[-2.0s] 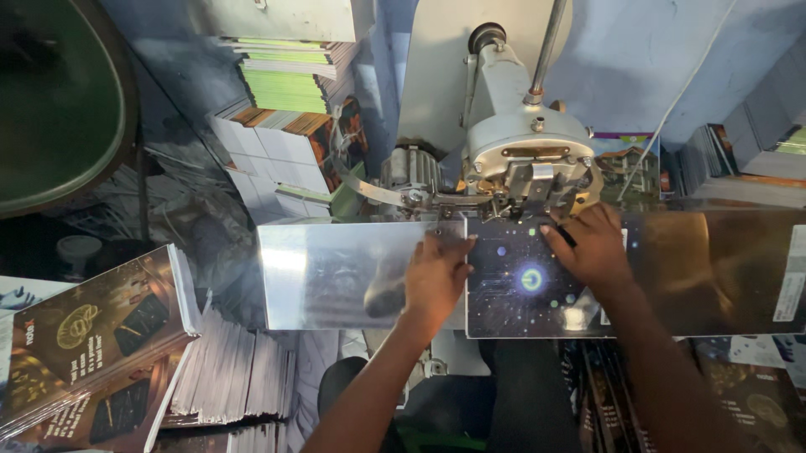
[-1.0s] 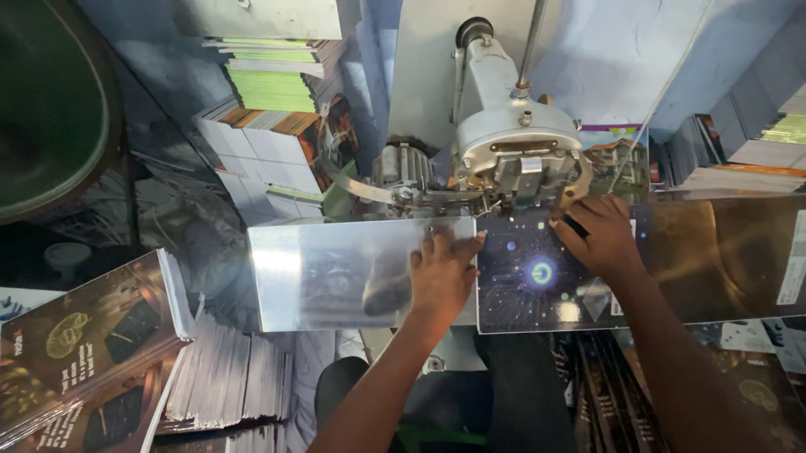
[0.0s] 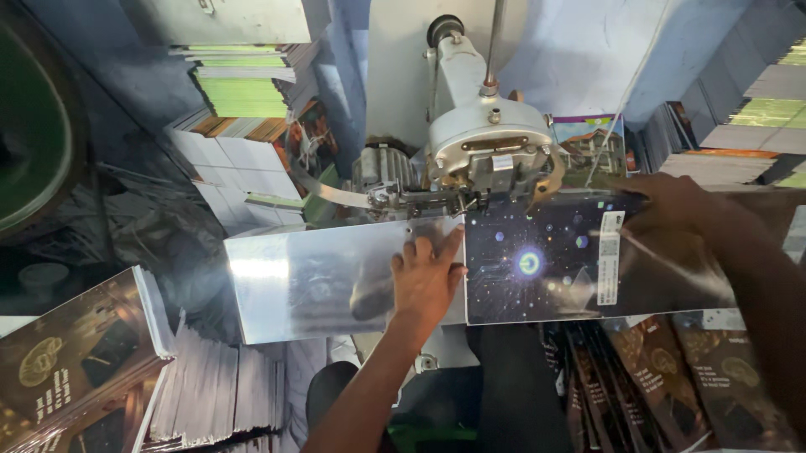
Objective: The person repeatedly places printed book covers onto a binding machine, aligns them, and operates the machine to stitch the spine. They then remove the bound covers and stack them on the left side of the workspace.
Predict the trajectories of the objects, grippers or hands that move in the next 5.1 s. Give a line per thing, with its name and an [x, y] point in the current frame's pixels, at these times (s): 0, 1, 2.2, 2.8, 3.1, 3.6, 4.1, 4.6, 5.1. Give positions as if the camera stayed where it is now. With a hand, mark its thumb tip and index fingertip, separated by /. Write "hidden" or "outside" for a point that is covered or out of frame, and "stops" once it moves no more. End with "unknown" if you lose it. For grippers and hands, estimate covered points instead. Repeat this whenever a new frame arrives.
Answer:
long printed booklet, blue and brown cover: [636, 255] [734, 280] [707, 330] [707, 330] [707, 330] [707, 330] [707, 330] hidden hidden
long printed booklet, blue and brown cover: [53, 352] [53, 352] [53, 352] [53, 352] [53, 352] [53, 352] outside outside outside
left hand: [464, 272]/[460, 230] [469, 275]/[464, 231] [467, 276]/[460, 230] [461, 282]/[457, 231] [414, 296]/[399, 245] [202, 344]/[181, 320] [182, 364]/[118, 341] [150, 368]/[132, 353] [150, 413]/[130, 391]
right hand: [627, 227]/[612, 189] [759, 279]/[773, 267] [635, 306]/[646, 271] [594, 255]/[596, 221] [513, 254]/[514, 223] [478, 247]/[497, 208] [480, 249]/[500, 212] [424, 312]/[418, 286] [241, 383]/[246, 355]

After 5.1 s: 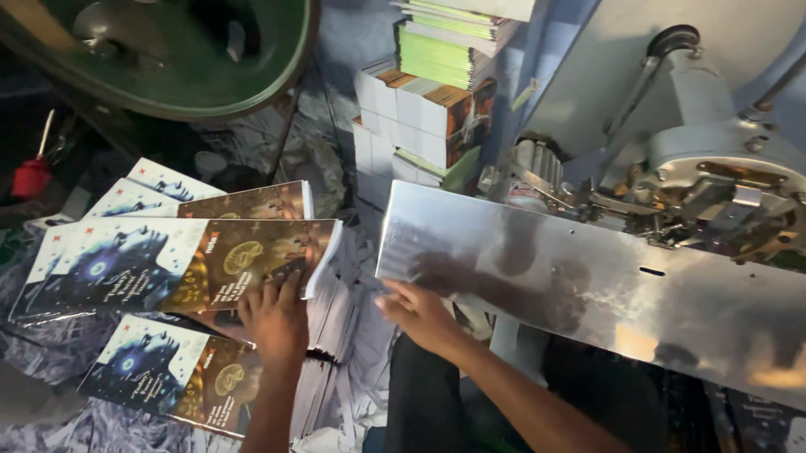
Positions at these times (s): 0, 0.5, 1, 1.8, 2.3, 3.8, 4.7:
long printed booklet, blue and brown cover: [189, 267] [221, 287] [249, 278] [296, 263] [326, 244] [368, 257] [370, 253]
left hand: [299, 295]/[293, 270] [339, 323]/[330, 295] [342, 307]/[336, 287] [346, 212]/[335, 196] [372, 197]/[360, 183] [309, 213]/[281, 195] [187, 266]/[203, 282]
right hand: [382, 303]/[383, 282] [346, 273]/[340, 281] [377, 277]/[371, 253] [424, 247]/[416, 227] [451, 233]/[456, 206] [534, 300]/[524, 295] [543, 291]/[533, 293]

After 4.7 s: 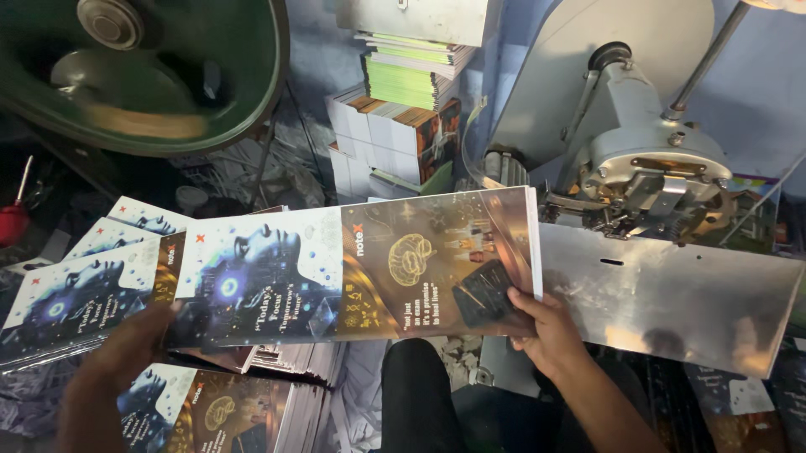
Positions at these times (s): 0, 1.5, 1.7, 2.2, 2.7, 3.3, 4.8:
long printed booklet, blue and brown cover: [346, 272] [259, 277] [235, 280] [261, 212] [348, 248] [405, 260] [466, 274]
left hand: [172, 304]/[189, 319] [27, 225]/[2, 212] [2, 209]/outside [36, 128]/[10, 109] [216, 174]/[207, 162] [292, 182]/[287, 177] [344, 203]/[342, 194]
right hand: [516, 294]/[508, 297] [477, 264]/[460, 274] [466, 277]/[445, 278] [461, 236]/[453, 239] [508, 240]/[498, 240] [567, 252]/[558, 258] [628, 275]/[643, 239]

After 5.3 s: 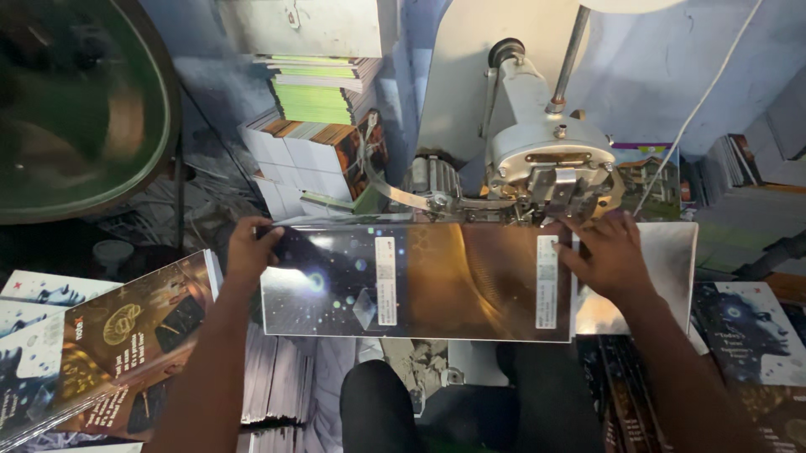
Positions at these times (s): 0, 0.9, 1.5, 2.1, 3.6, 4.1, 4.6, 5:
long printed booklet, blue and brown cover: [412, 281] [453, 279] [464, 277] [493, 276] [554, 278] [564, 277] [576, 280] [610, 278]
left hand: [281, 229]/[271, 222] [321, 230]/[308, 222] [331, 229]/[317, 218] [358, 232]/[345, 218] [409, 251]/[399, 231] [415, 255]/[411, 235] [427, 254]/[424, 236] [455, 257]/[456, 235]
right hand: [560, 252]/[566, 217] [605, 252]/[613, 214] [583, 243]/[594, 223] [551, 247]/[564, 213] [551, 248]/[565, 217] [561, 246]/[575, 214] stops

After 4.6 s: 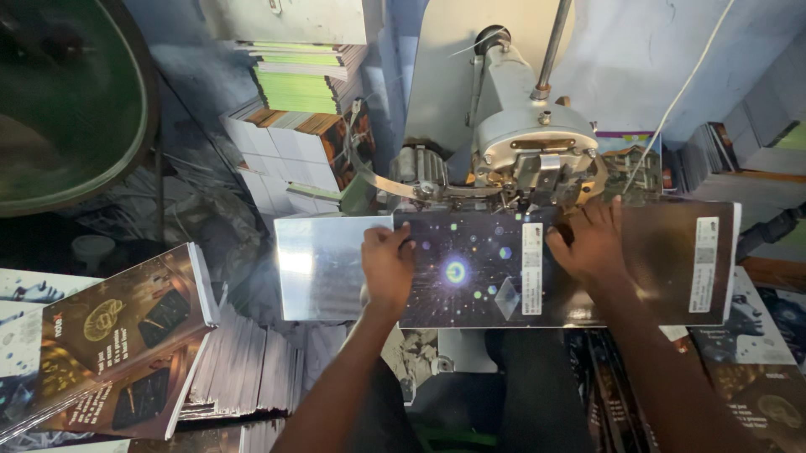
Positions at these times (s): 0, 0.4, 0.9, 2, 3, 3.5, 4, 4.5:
long printed booklet, blue and brown cover: [558, 267] [592, 264] [615, 263] [664, 263] stops
left hand: [410, 244]/[407, 226] [438, 247]/[440, 224] [457, 246]/[461, 222] [504, 250]/[509, 222] stops
right hand: [549, 234]/[563, 203] [548, 233]/[559, 201] [570, 231]/[581, 207] [557, 237]/[564, 201] [594, 217]/[603, 192] outside outside outside

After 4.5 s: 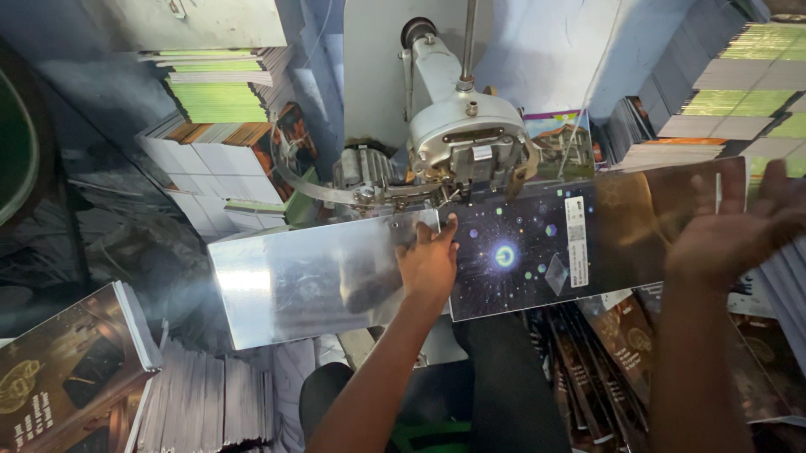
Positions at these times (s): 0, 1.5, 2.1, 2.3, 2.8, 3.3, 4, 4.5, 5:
long printed booklet, blue and brown cover: [597, 242] [593, 246] [593, 246] [593, 246] [593, 246] [602, 247] [646, 244] [709, 266] outside
yellow and black pliers: hidden [480, 139] [474, 122] [475, 100] [458, 97] stops
left hand: [453, 247]/[454, 219] [443, 187]/[429, 164] [441, 145]/[447, 111] [447, 116]/[440, 97] [469, 114]/[454, 91] [420, 149]/[421, 126] [438, 261]/[441, 244] [438, 254]/[440, 247] [442, 254]/[444, 250]
right hand: [802, 219]/[804, 181] [518, 121]/[518, 134] [475, 84]/[487, 97] [490, 73]/[489, 85] [554, 139]/[553, 129] [563, 236]/[554, 181] [652, 220]/[654, 201] [748, 284]/[760, 273] outside

